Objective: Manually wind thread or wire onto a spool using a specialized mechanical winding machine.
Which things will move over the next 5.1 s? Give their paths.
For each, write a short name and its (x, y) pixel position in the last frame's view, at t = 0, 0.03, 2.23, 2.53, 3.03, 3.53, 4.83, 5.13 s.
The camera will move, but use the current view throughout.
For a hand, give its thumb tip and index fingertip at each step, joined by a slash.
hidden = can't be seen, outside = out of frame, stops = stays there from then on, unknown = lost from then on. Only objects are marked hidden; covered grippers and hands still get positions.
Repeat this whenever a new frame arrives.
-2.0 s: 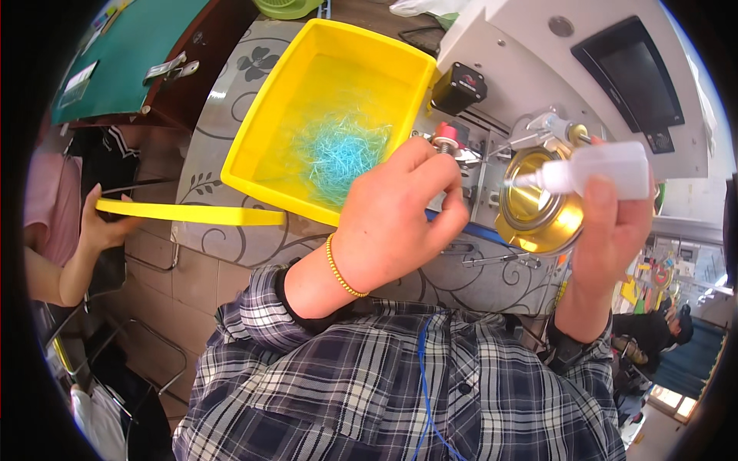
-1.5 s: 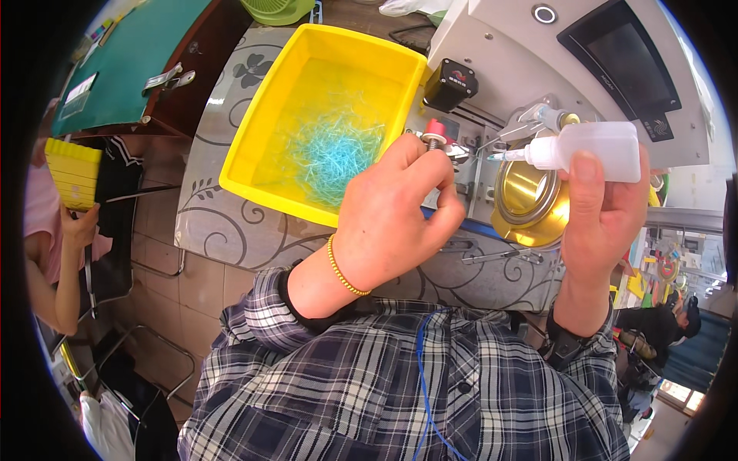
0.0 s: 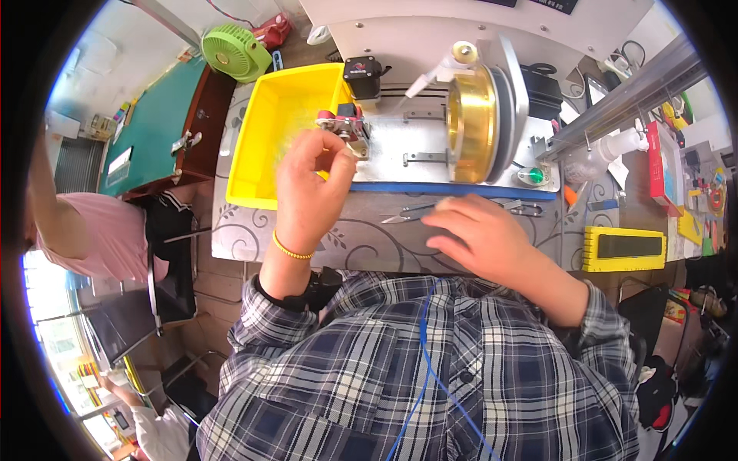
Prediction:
small metal thread snips: (408, 214) (408, 214) (382, 118) (400, 154) (421, 201) stops
left hand: (351, 152)/(347, 154) (350, 153)/(346, 154) (384, 85)/(384, 88) (353, 81)/(351, 78) (206, 126)/(215, 119) (197, 199)/(163, 193) (174, 226)/(161, 226) (121, 273)/(106, 291)
right hand: (440, 250)/(442, 227) (434, 244)/(434, 223) (387, 132)/(413, 127) (384, 168)/(404, 149) (385, 149)/(380, 132) (403, 123)/(399, 111) (420, 112)/(413, 99) (429, 115)/(422, 97)

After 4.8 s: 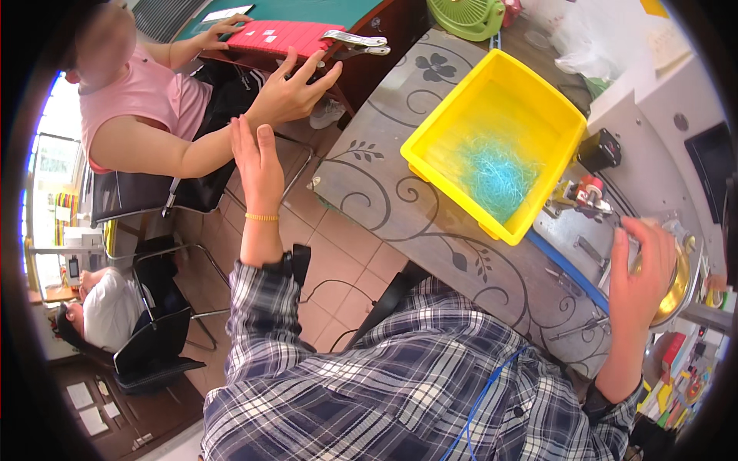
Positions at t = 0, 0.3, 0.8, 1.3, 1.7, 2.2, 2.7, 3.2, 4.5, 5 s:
left hand: (245, 132)/(225, 123) (147, 155)/(117, 167) (140, 158)/(121, 157) (136, 164)/(121, 167) (360, 226)/(357, 194) (516, 289)/(543, 265) (600, 364)/(626, 342) (683, 315)/(680, 305) (636, 335)/(628, 339) (606, 389)/(623, 373)
right hand: (623, 232)/(628, 222) (624, 237)/(630, 222) (629, 231)/(633, 219) (622, 226)/(627, 214) (611, 218)/(615, 214) (614, 225)/(620, 221) (679, 349)/(691, 354) (706, 313)/(707, 301) (686, 311)/(684, 301) unknown

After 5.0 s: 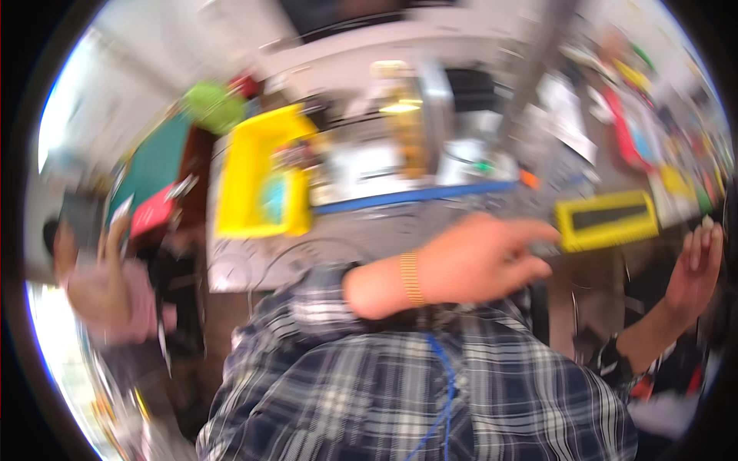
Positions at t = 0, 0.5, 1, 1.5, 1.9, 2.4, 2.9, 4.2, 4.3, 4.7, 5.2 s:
left hand: (536, 268)/(549, 235) (551, 256)/(574, 222) (549, 252)/(568, 227) (542, 264)/(569, 227) (531, 269)/(567, 226) (618, 229)/(638, 189) (580, 118)/(579, 122) (544, 133)/(542, 142) (544, 134)/(542, 142) (547, 134)/(545, 143) (543, 145)/(542, 154)
right hand: (713, 239)/(708, 228) (606, 256)/(609, 258) (594, 252)/(598, 253) (571, 253)/(576, 253) (612, 319)/(614, 319) unknown

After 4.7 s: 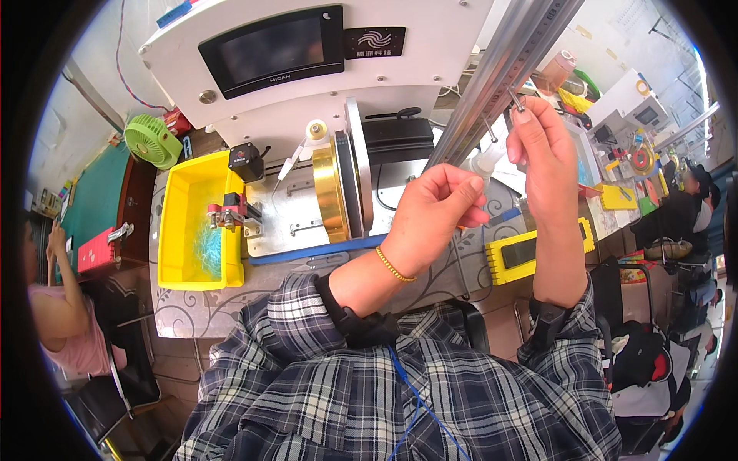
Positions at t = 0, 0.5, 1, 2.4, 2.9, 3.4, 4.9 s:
brass winding wheel with guide arm: (331, 192) (331, 192) (331, 192) (331, 192) (331, 192) (331, 192) (366, 183)
left hand: (478, 181)/(475, 188) (474, 190)/(472, 197) (452, 215)/(451, 220) (349, 180)/(366, 168) (308, 231)/(307, 223) (261, 235)/(269, 238) (299, 182)/(319, 174)
right hand: (517, 110)/(506, 107) (525, 112)/(515, 108) (509, 130)/(506, 130) (372, 170)/(364, 162) (394, 266)/(392, 250) (279, 208)/(281, 205) (324, 109)/(353, 99)

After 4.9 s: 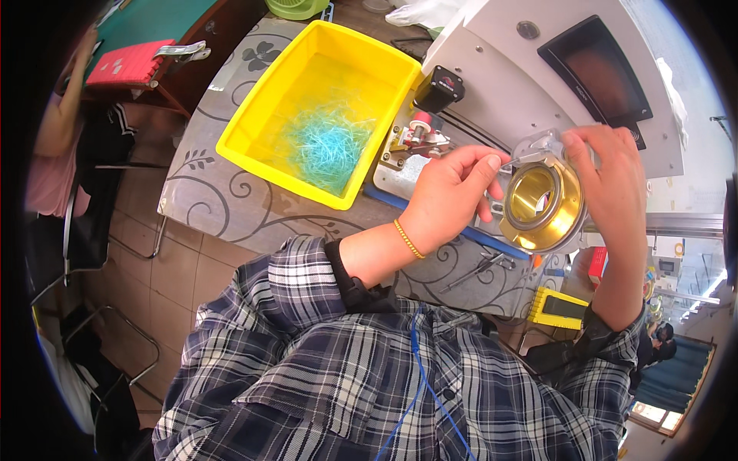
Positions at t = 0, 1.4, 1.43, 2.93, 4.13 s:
brass winding wheel with guide arm: (544, 205) (531, 204) (531, 203) (513, 185) (507, 181)
left hand: (496, 159)/(504, 163) (493, 163)/(492, 167) (493, 162)/(492, 167) (409, 146)/(403, 154) (420, 153)/(417, 144)
right hand: (571, 137)/(580, 144) (522, 196)/(537, 179) (522, 193)/(535, 176) (570, 145)/(566, 121) (540, 111)/(551, 111)

